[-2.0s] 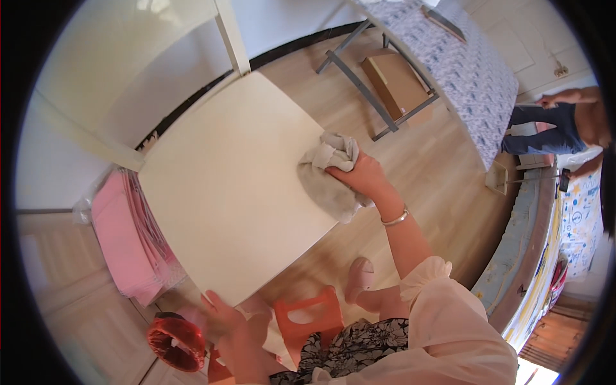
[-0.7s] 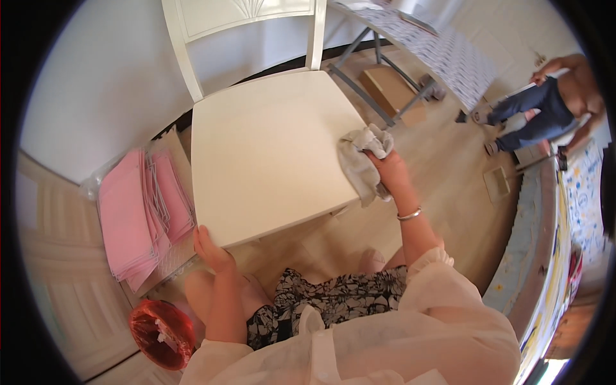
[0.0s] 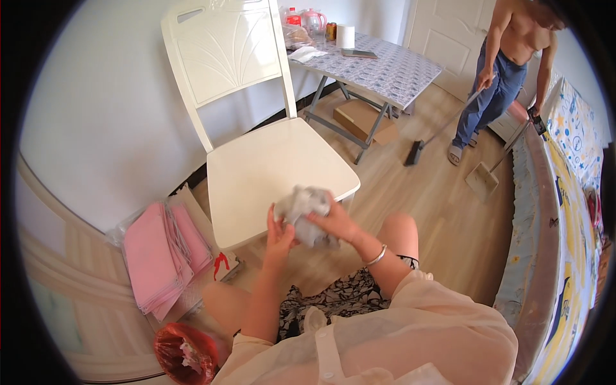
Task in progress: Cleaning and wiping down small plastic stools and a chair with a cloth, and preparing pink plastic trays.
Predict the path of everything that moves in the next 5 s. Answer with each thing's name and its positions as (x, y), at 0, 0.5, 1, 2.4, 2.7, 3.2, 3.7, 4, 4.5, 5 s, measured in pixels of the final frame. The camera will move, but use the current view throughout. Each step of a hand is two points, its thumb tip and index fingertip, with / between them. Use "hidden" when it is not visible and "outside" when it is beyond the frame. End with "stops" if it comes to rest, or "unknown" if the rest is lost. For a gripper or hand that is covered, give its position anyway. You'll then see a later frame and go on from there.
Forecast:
large grey cloth: (310, 218) (297, 220) (308, 163) (310, 188) (260, 199) (258, 202) (258, 202) (259, 202) (260, 198) (260, 195)
small pale grey rag: (300, 200) (255, 211) (238, 221) outside stops
pink plastic panel: (152, 255) (152, 255) (152, 255) (152, 255) (152, 255) (152, 255) (148, 259) (140, 257) (154, 310) outside
left hand: (286, 226)/(280, 210) (246, 209)/(259, 201) (232, 220)/(232, 216) (201, 336)/(204, 337) (184, 281)/(188, 280) (181, 279)/(185, 279) (171, 271)/(178, 273) (155, 268)/(157, 266) (178, 338)/(174, 331) outside
right hand: (307, 216)/(311, 190) (316, 186)/(306, 184) (312, 116)/(303, 119) (303, 168)/(309, 159) (263, 204)/(261, 186) (258, 206)/(257, 188) (258, 206)/(257, 188) (259, 207)/(258, 189) (255, 198)/(254, 182) (255, 197)/(254, 180)

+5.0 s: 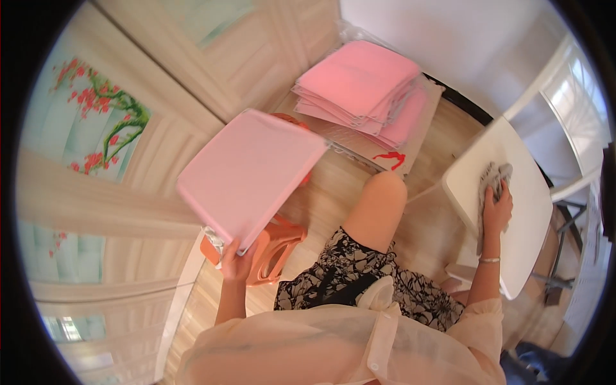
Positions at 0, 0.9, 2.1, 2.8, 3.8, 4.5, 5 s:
large grey cloth: (492, 193) (490, 191) (488, 194) (489, 212) (569, 275) (490, 231) (482, 244)
pink plastic panel: (356, 77) (356, 77) (373, 71) (407, 82) (513, 222) (512, 206) (522, 229)
left hand: (235, 241)/(237, 228) (309, 166)/(310, 172) (352, 111)/(351, 114) (309, 129)/(317, 112) (447, 154)/(453, 154) (438, 146)/(435, 148) (437, 146)/(435, 145)
right hand: (490, 189)/(502, 181) (489, 192)/(500, 186) (489, 199)/(499, 194) (516, 221)/(511, 215) unknown

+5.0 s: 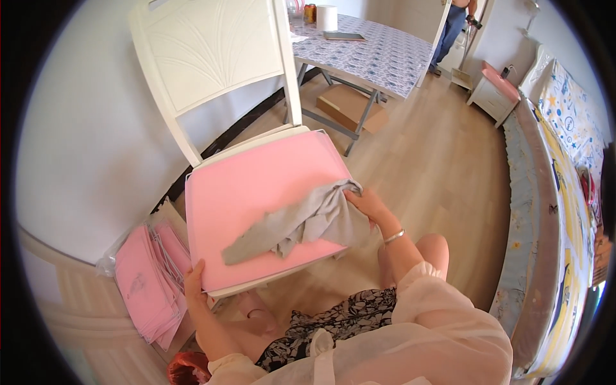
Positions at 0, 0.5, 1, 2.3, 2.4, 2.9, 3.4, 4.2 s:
white wooden chair: (269, 202) (308, 228) (313, 228) (388, 230) (388, 230) (397, 232) (412, 229) (414, 231)
large grey cloth: (306, 221) (339, 265) (348, 268) (413, 277) (411, 278) (414, 287) (424, 262) (426, 272)
pink plastic panel: (269, 210) (308, 236) (311, 234) (387, 230) (388, 231) (397, 231) (413, 228) (426, 233)
left hand: (202, 261)/(204, 258) (219, 259)/(222, 255) (228, 252)/(231, 253) (308, 237)/(308, 240) (308, 236)/(308, 240) (319, 223)/(318, 230) (341, 211)/(338, 217) (387, 259)/(394, 254)
right hand: (345, 193)/(357, 201) (388, 251)/(392, 255) (400, 256)/(403, 260) (460, 273)/(457, 280) (459, 275)/(456, 281) (463, 288)/(460, 292) (469, 269)/(470, 277) (460, 278)/(459, 262)

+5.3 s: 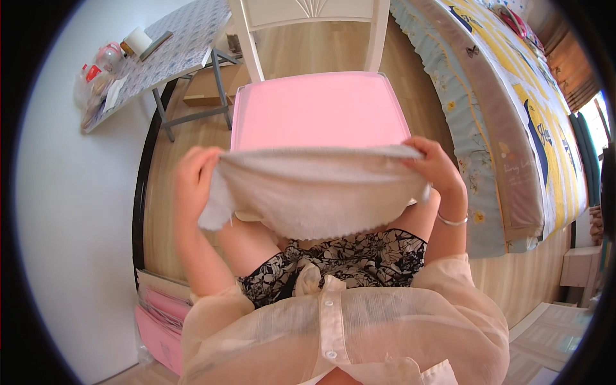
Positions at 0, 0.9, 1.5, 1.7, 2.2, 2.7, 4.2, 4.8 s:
large grey cloth: (313, 188) (286, 145) (303, 162) (299, 171) (282, 165) (272, 163) (267, 147) (314, 150)
pink plastic panel: (320, 127) (327, 132) (331, 137) (329, 141) (326, 142) (311, 140) (326, 138) (332, 142)
left hand: (215, 157)/(219, 151) (288, 142)/(279, 125) (293, 150)/(282, 132) (277, 159)/(262, 141) (283, 167)/(263, 146) (286, 168)/(268, 147) (280, 162)/(264, 146) (278, 156)/(260, 140)
right hand: (402, 159)/(400, 149) (299, 123)/(297, 109) (323, 152)/(327, 132) (322, 161)/(328, 138) (289, 149)/(281, 133) (264, 145)/(256, 131) (248, 110)/(249, 98) (355, 126)/(371, 113)

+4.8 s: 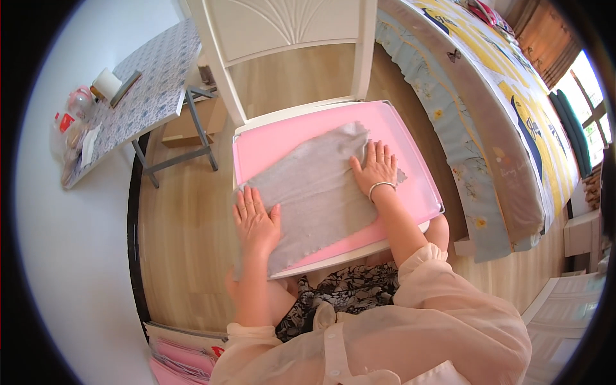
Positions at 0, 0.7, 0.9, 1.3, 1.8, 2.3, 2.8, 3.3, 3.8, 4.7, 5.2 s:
large grey cloth: (313, 193) (316, 195) (301, 209) (335, 222) (340, 221) (322, 224) (314, 215) (358, 224) (342, 214) stops
pink plastic panel: (332, 183) (340, 180) (338, 183) (346, 187) (350, 185) (346, 184) (330, 182) (332, 190) (306, 188) (296, 193) (293, 197)
left hand: (276, 205)/(254, 189) (304, 187)/(289, 170) (284, 188)/(275, 169) (301, 237)/(291, 214) (297, 228)/(287, 206) (314, 227)/(307, 205) (279, 213)/(270, 191) (357, 225)/(350, 201) (346, 201)/(337, 181) (356, 205)/(344, 186) (358, 205)/(344, 187)
right hand: (351, 160)/(365, 142) (338, 173)/(346, 152) (318, 206)/(325, 180) (370, 203)/(385, 179) (381, 208)/(396, 186) (334, 205)/(346, 183) (351, 205)/(371, 184) (396, 213)/(416, 194) (361, 212)/(382, 190) (364, 207)/(365, 180) (368, 204)/(374, 180)

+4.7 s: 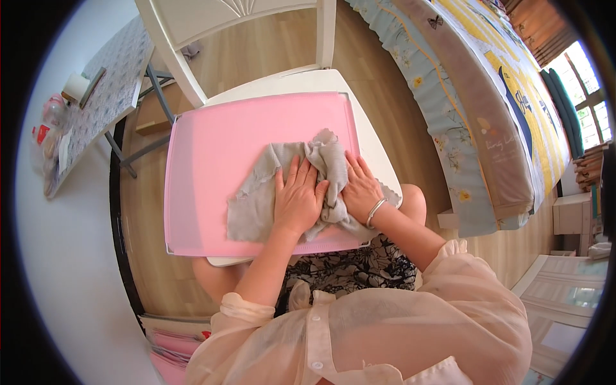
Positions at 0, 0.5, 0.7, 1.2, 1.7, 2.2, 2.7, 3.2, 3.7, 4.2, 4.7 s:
large grey cloth: (313, 188) (312, 189) (310, 189) (272, 174) (255, 181) (238, 177) (237, 205) (271, 208) (301, 194) (260, 197) (230, 185)
pink plastic panel: (262, 171) (260, 175) (265, 171) (265, 171) (261, 169) (268, 163) (272, 167) (285, 164) stops
left hand: (325, 181)/(312, 161) (326, 181)/(312, 162) (308, 179)/(296, 158) (262, 197)/(246, 176) (236, 196)/(214, 184) (198, 202)/(188, 193) (195, 209)/(193, 204) (252, 207)/(235, 190) (246, 206)/(231, 186) (225, 189)/(212, 172) (231, 195)/(216, 177)
right hand: (336, 182)/(336, 153) (340, 179)/(346, 152) (345, 191)/(353, 163) (298, 112)/(317, 92) (266, 138)/(274, 111) (253, 123)/(252, 104) (242, 188)/(235, 170) (266, 207)/(268, 178) (349, 163)/(370, 142) (291, 160)/(296, 134) (210, 158)/(204, 140)

